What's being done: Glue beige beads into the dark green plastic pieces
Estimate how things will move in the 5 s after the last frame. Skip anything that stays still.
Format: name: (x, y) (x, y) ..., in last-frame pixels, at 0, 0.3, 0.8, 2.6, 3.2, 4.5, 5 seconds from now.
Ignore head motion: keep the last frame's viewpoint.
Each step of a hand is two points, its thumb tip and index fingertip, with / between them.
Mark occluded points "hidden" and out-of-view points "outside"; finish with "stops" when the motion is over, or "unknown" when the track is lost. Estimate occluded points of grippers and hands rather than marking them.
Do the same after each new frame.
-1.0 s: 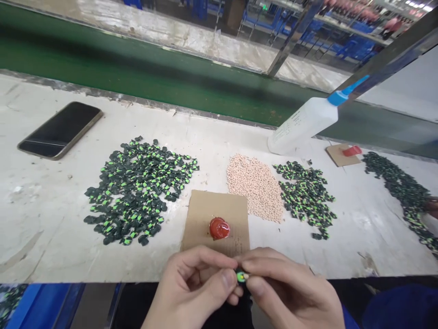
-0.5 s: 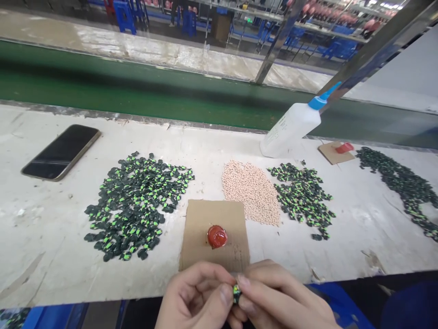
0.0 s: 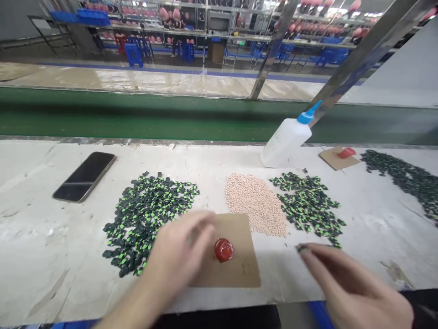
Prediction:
dark green plastic piece: hidden hidden hidden (235, 312) hidden (234, 287) (234, 291)
beige bead: hidden hidden hidden (240, 290) (240, 255) hidden hidden
left hand: (196, 227)/(201, 223) (182, 190)/(183, 196) (180, 192)/(174, 198) (228, 291)/(213, 298) (186, 272)/(202, 265) (223, 285)/(216, 288) (225, 289)/(217, 297)

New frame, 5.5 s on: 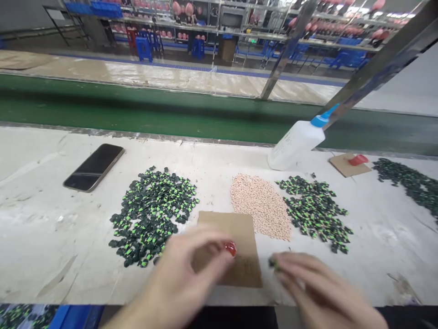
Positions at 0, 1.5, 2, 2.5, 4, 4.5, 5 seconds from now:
dark green plastic piece: hidden hidden hidden hidden (233, 276) (237, 284) hidden
left hand: (206, 244)/(213, 241) (239, 276)/(251, 279) (228, 286)/(242, 296) (218, 292)/(233, 288) (220, 276)/(220, 275) (223, 275)/(220, 279) (206, 228)/(209, 221)

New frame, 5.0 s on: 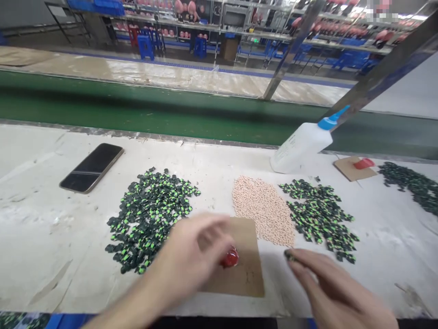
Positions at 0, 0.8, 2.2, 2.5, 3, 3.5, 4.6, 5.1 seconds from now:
dark green plastic piece: hidden hidden hidden (220, 270) (218, 269) (245, 291) (262, 296) (316, 239)
beige bead: hidden hidden (251, 301) (247, 266) (243, 264) (258, 290) hidden hidden
left hand: (209, 234)/(211, 225) (181, 185)/(184, 190) (228, 308)/outside (201, 276)/(208, 265) (198, 275)/(208, 270) (234, 289)/(226, 288) (242, 290)/(238, 286) (176, 200)/(180, 209)

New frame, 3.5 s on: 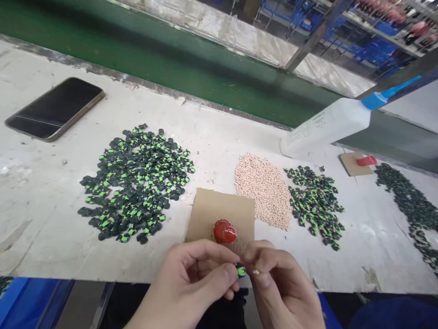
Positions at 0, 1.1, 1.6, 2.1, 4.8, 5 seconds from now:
dark green plastic piece: (240, 271) (260, 280) (315, 227) hidden (310, 240) (310, 240)
left hand: (235, 271)/(223, 268) (238, 270)/(230, 263) (171, 171)/(173, 181) (158, 168)/(170, 182) (211, 277)/(212, 291) (210, 281)/(214, 297)

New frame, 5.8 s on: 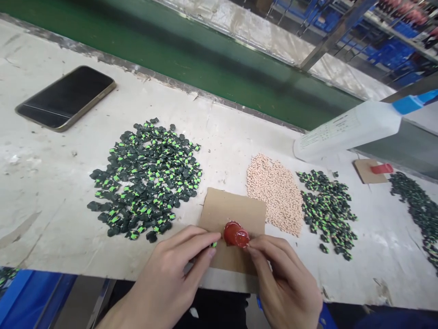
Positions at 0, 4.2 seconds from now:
dark green plastic piece: (214, 244) (323, 245)
left hand: (190, 243)/(210, 239) (200, 264)/(218, 272)

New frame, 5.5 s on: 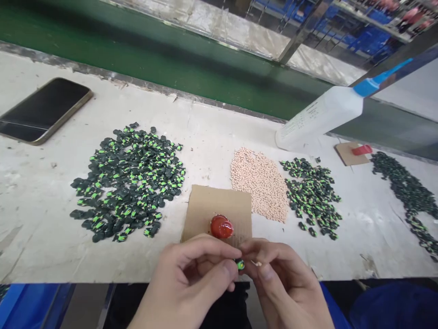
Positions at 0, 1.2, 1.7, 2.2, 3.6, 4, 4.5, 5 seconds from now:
beige bead: hidden hidden hidden hidden (255, 273) (244, 277) (235, 235) (237, 235)
left hand: (224, 260)/(223, 261) (216, 255)/(208, 235) (158, 148)/(161, 153) (158, 140)/(159, 145) (216, 259)/(229, 277) (215, 271)/(225, 283) (184, 246)/(197, 245) (182, 247)/(197, 248)

